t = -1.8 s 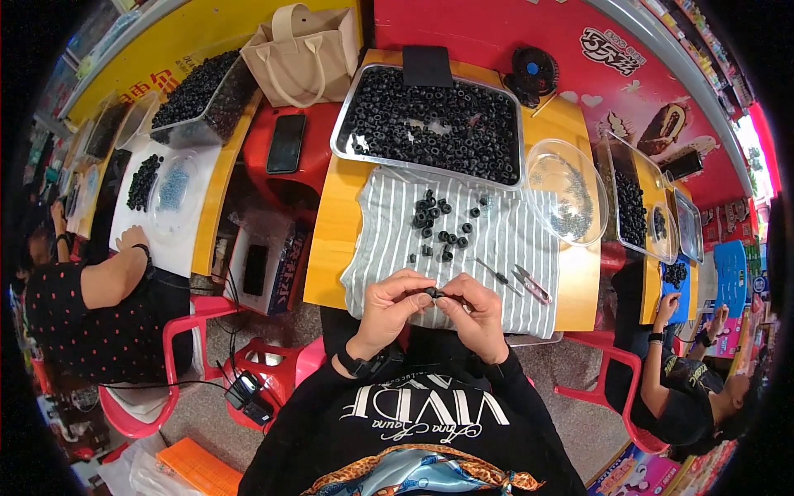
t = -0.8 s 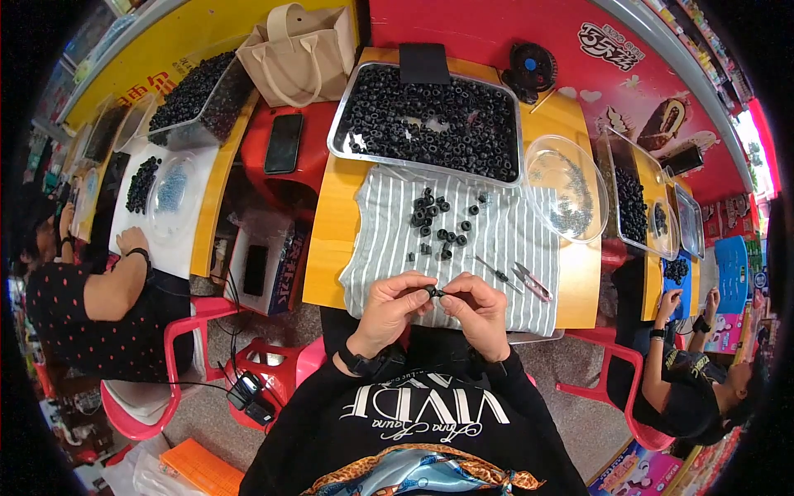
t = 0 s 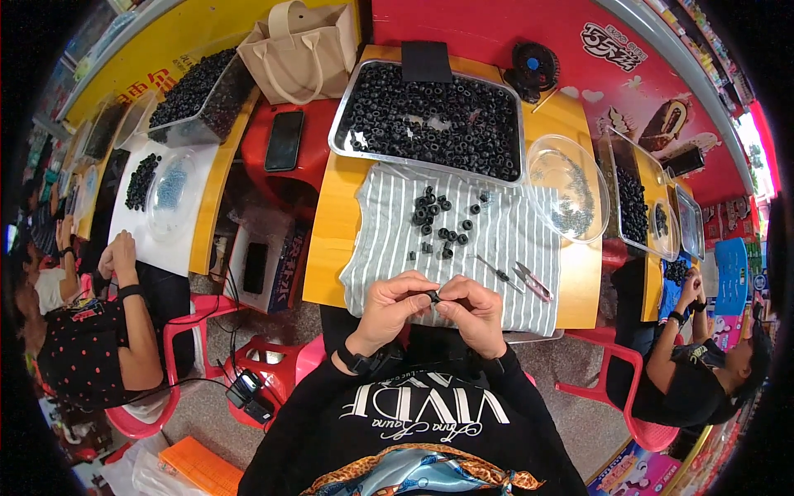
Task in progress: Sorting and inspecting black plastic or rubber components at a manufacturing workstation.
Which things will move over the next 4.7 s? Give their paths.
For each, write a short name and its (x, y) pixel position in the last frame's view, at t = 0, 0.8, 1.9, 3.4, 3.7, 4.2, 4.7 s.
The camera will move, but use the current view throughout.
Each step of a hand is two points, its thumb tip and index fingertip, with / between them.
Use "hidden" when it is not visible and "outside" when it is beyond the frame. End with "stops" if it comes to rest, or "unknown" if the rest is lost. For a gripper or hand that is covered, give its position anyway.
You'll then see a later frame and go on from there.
black plastic ring: (433, 296) (432, 300) (420, 284) hidden hidden hidden hidden
left hand: (429, 299)/(437, 287) (430, 308)/(443, 293) (412, 282)/(428, 280) (477, 336)/(483, 318) (473, 326)/(476, 305) (413, 273)/(414, 258) (416, 272)/(420, 261)
right hand: (438, 306)/(441, 302) (431, 306)/(449, 306) (425, 310)/(442, 302) (427, 316)/(425, 303) (437, 317)/(433, 306) (640, 231)/(649, 218) (475, 252)/(472, 242)

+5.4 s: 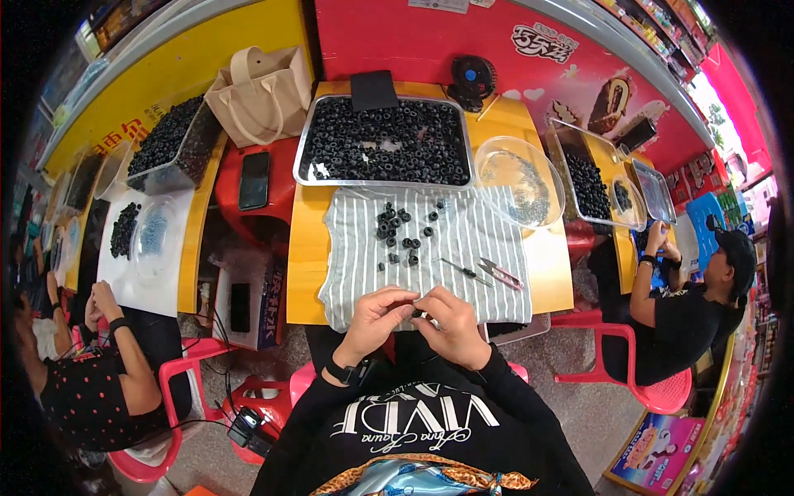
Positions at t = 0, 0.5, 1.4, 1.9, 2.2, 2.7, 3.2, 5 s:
black plastic ring: (417, 312) (402, 295) (395, 289) (396, 289) (397, 290) (395, 290) (394, 290) (404, 298)
small black plastic insert: (412, 252) (412, 252) (413, 291) (413, 291) (412, 291) (412, 291) (412, 291) hidden
left hand: (410, 312)/(417, 293) (392, 297)/(403, 283) (388, 293)/(398, 280) (389, 293)/(399, 281) (390, 294)/(399, 281) (399, 302)/(407, 290) (389, 295)/(396, 280) (401, 303)/(410, 289)
right hand: (421, 316)/(419, 304) (438, 270)/(437, 264) (421, 296)/(421, 289) (440, 261)/(440, 256) (411, 292)/(409, 286) (405, 301)/(412, 299) (420, 298)/(422, 289) (404, 313)/(408, 294)

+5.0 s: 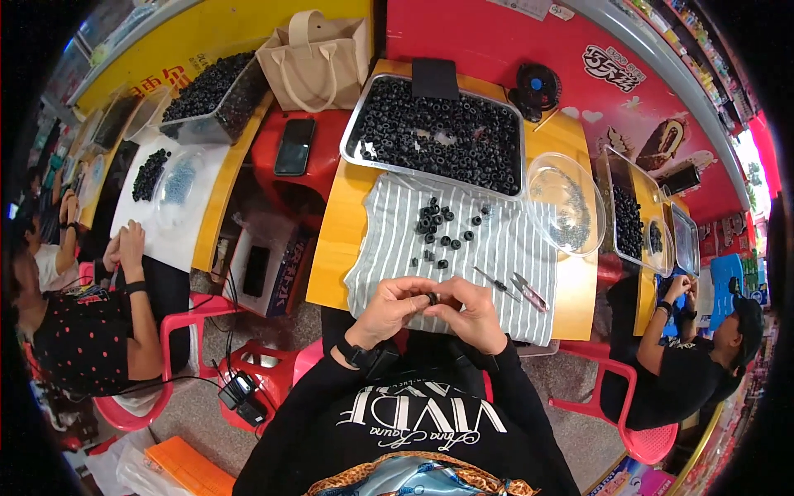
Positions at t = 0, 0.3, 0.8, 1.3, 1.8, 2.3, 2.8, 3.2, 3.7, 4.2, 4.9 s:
right hand: (428, 312)/(435, 294) (427, 324)/(424, 297) (426, 321)/(425, 300) (427, 324)/(428, 298) (428, 323)/(432, 302) (431, 307)/(441, 304) stops

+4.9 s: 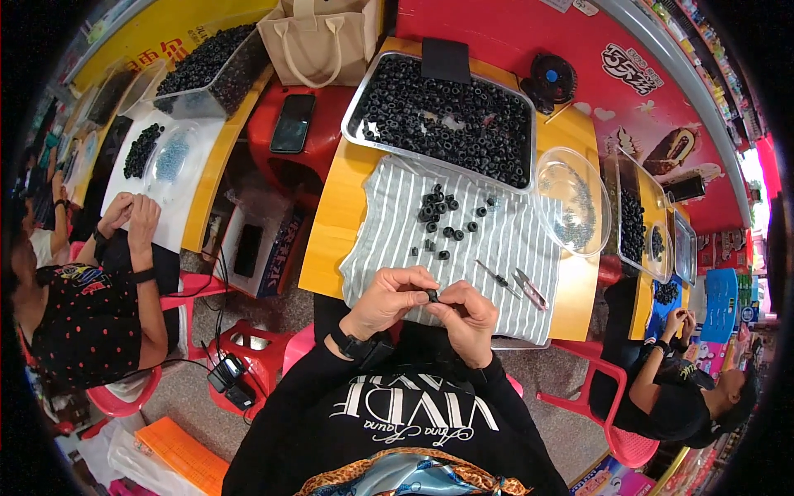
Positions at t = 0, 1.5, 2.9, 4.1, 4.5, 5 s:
left hand: (426, 300)/(434, 286) (424, 290)/(435, 280) (423, 283)/(434, 271) (422, 289)/(434, 279) (420, 281)/(432, 271) (421, 282)/(432, 271)
right hand: (431, 307)/(441, 304) (426, 298)/(440, 298) (434, 293)/(439, 287) (428, 299)/(440, 294) (434, 293)/(439, 289) (435, 291)/(439, 287)

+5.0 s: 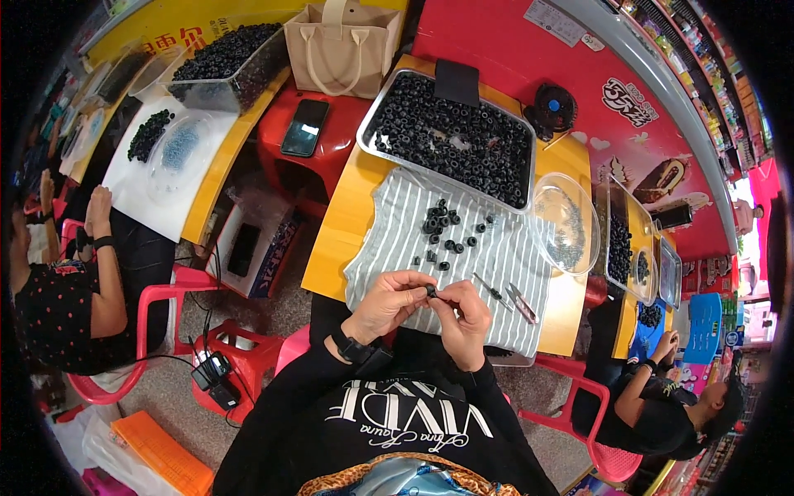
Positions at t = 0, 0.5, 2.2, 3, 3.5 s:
black plastic ring: (431, 291) (431, 294) (429, 296) (421, 278) (421, 281)
thin metal pick with black grip: (494, 293) (494, 293) (494, 293) (483, 285) (435, 297)
left hand: (422, 290)/(433, 281) (425, 295)/(432, 285) (421, 294)/(439, 295) (410, 273)/(429, 274) (416, 284)/(429, 278)
right hand: (435, 299)/(440, 295) (432, 301)/(440, 298) (423, 313)/(442, 308) (481, 295)/(484, 295) (441, 305)/(441, 301)

